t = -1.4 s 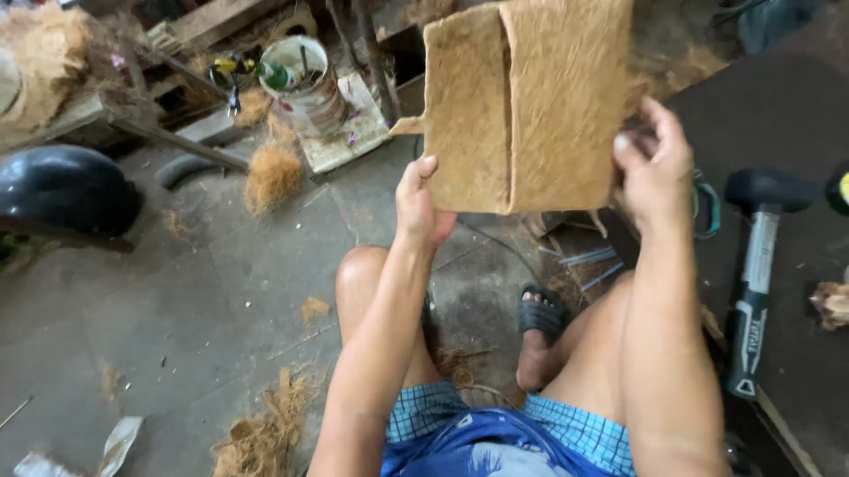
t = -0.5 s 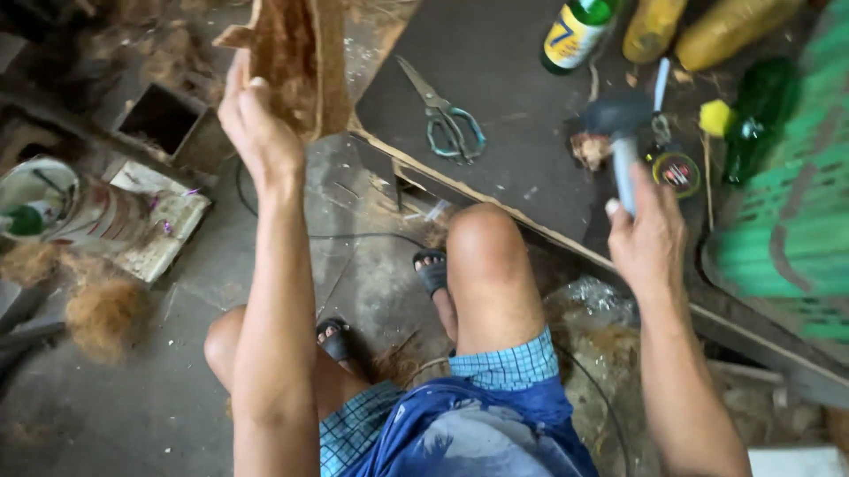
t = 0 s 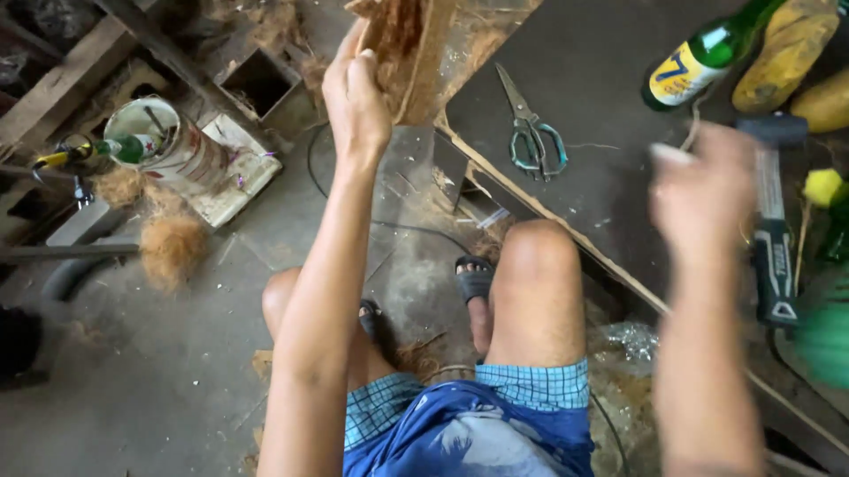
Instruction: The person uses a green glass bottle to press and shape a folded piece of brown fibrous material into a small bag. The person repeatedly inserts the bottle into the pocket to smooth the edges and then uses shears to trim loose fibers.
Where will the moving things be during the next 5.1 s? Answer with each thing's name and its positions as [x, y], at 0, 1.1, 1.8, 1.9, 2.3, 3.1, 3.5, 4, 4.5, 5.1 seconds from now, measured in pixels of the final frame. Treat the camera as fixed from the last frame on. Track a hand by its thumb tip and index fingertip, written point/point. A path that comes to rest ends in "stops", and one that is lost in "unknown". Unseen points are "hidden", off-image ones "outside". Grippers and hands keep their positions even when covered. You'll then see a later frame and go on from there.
brown fiber pouch: [411, 56] [542, 68] [477, 95] [468, 97] [571, 117] [577, 122] [575, 123] [560, 103] [550, 99] [571, 107]
green glass bottle with yellow label: [700, 62] [699, 69] [605, 131] [595, 130] [588, 144] hidden hidden hidden [538, 153] [567, 177]
left hand: [360, 60]/[363, 18] [542, 108]/[556, 83] [554, 108]/[548, 111] [554, 110]/[556, 109] [585, 139]/[595, 141] [508, 107]/[484, 77] [517, 194]/[568, 134] [566, 143]/[597, 111] [602, 98]/[585, 107] [566, 154]/[566, 138]
right hand: [666, 162]/[686, 127] [715, 58]/[761, 46] [621, 187]/[650, 147] [610, 176]/[629, 145] [583, 156]/[594, 174] [547, 168]/[554, 170] [539, 172]/[546, 172] [540, 166]/[547, 154] [533, 166]/[541, 125] [553, 178]/[563, 160]

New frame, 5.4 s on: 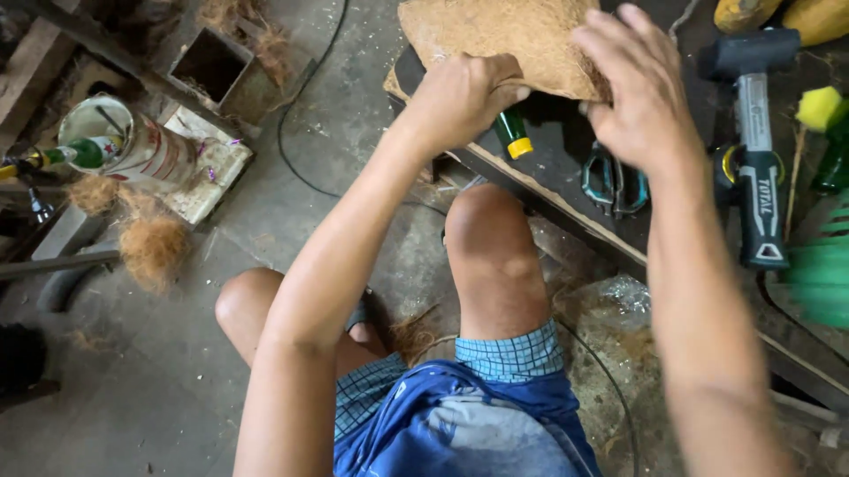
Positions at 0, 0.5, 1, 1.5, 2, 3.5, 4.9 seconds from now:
brown fiber pouch: [507, 40] [526, 47] [531, 57] [533, 63] [513, 76] [526, 42] [442, 84]
green glass bottle with yellow label: [512, 130] [512, 130] [512, 130] [521, 90] [547, 83] [537, 93] [575, 94]
left hand: [529, 93]/[512, 89] [496, 41]/[467, 25] [478, 89]/[516, 38] [479, 83]/[491, 64] [489, 83]/[497, 78] [487, 84]/[513, 25] [508, 102]/[517, 99]
right hand: [602, 106]/[580, 45] [582, 34]/[587, 2] [588, 61]/[600, 69] [532, 106]/[550, 100] [545, 110]/[571, 95] [538, 108]/[541, 95] [571, 107]/[595, 108]

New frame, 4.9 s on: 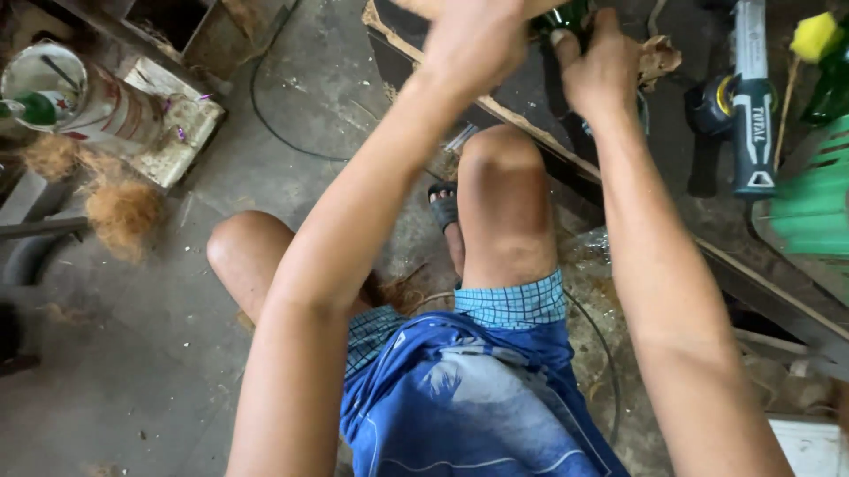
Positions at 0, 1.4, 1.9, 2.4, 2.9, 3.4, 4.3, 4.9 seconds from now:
brown fiber pouch: [424, 5] hidden hidden [455, 37] [476, 36] [472, 22] [471, 9] [425, 21]
green glass bottle with yellow label: [568, 16] hidden outside [522, 23] [455, 63] [456, 64] [505, 50] [482, 53]
right hand: [563, 33]/[588, 33] [504, 80]/[511, 80] [553, 32]/outside [521, 44]/[537, 55] [473, 106]/[445, 48] [470, 89]/[468, 30] [510, 74]/[541, 51] [509, 104]/[535, 78]

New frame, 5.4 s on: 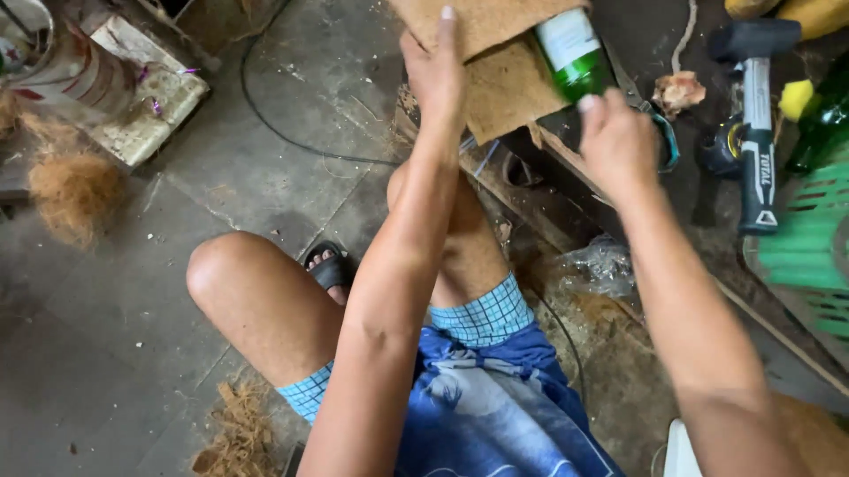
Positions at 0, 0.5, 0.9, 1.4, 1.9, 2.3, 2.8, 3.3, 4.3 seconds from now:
brown fiber pouch: [491, 46] [512, 23] [497, 34] [507, 24] [512, 14] [516, 7] outside outside [521, 5]
green glass bottle with yellow label: [573, 53] [552, 58] [557, 58] [534, 61] [514, 72] [546, 41] [589, 0] [585, 22] outside
left hand: [448, 16]/[435, 27] [458, 16]/[447, 29] [432, 18]/[436, 25] [449, 14]/[413, 12] unknown
right hand: [583, 111]/[593, 119] [554, 120]/[583, 92] [575, 102]/[591, 86] [544, 115]/[561, 111] [526, 119]/[551, 90] [567, 81]/[578, 84] [621, 16]/[617, 52] [590, 55]/[622, 44] outside

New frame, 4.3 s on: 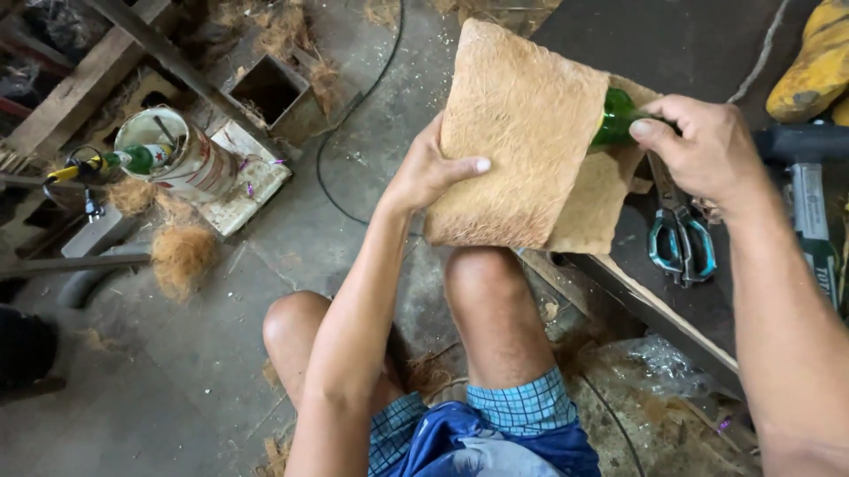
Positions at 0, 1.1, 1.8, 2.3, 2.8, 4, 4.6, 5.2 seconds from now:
brown fiber pouch: [531, 146] [541, 149] [380, 130] [437, 135] [403, 132] [389, 89] [416, 99] [412, 108]
green glass bottle with yellow label: [616, 119] [583, 156] [654, 104] [580, 98] [614, 123] [601, 127] stops
left hand: [490, 168]/[478, 111] [510, 212]/[493, 109] [345, 193]/[322, 165] [394, 183]/[383, 171] [368, 167]/[374, 143] [325, 165]/[346, 138] [343, 172]/[367, 147] [343, 177]/[370, 149]
right hand: [637, 127]/[636, 126] [606, 174]/[630, 142] [658, 177]/[646, 185] [604, 159]/[592, 169] [622, 178]/[643, 172] [605, 180]/[635, 163] stops

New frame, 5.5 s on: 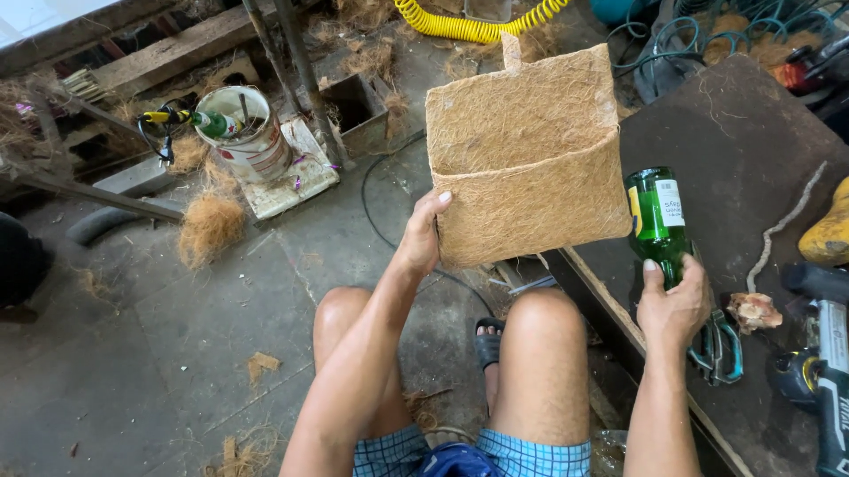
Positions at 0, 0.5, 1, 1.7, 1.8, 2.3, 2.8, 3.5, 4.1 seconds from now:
brown fiber pouch: [527, 159] [529, 163] [537, 171] [538, 169] [524, 150] [497, 189] [506, 181] [506, 192] [498, 199]
green glass bottle with yellow label: [657, 219] [656, 218] [653, 215] [727, 233] [727, 239] [720, 243] [589, 214] [626, 202] [583, 191]
left hand: [449, 196]/[471, 180] [453, 199]/[474, 182] [459, 204]/[477, 190] [468, 210]/[477, 192] [466, 217]/[465, 185] [493, 239]/[516, 213] [519, 240]/[533, 226] [474, 216]/[450, 194] [467, 226]/[437, 190]
right hand: [651, 265]/[681, 255] [651, 266]/[681, 256] [650, 263]/[692, 241] [776, 192]/[817, 196] [781, 216]/[824, 220] [706, 302]/[737, 279] [586, 268]/[625, 233] [623, 255]/[659, 226] [584, 248]/[619, 213]

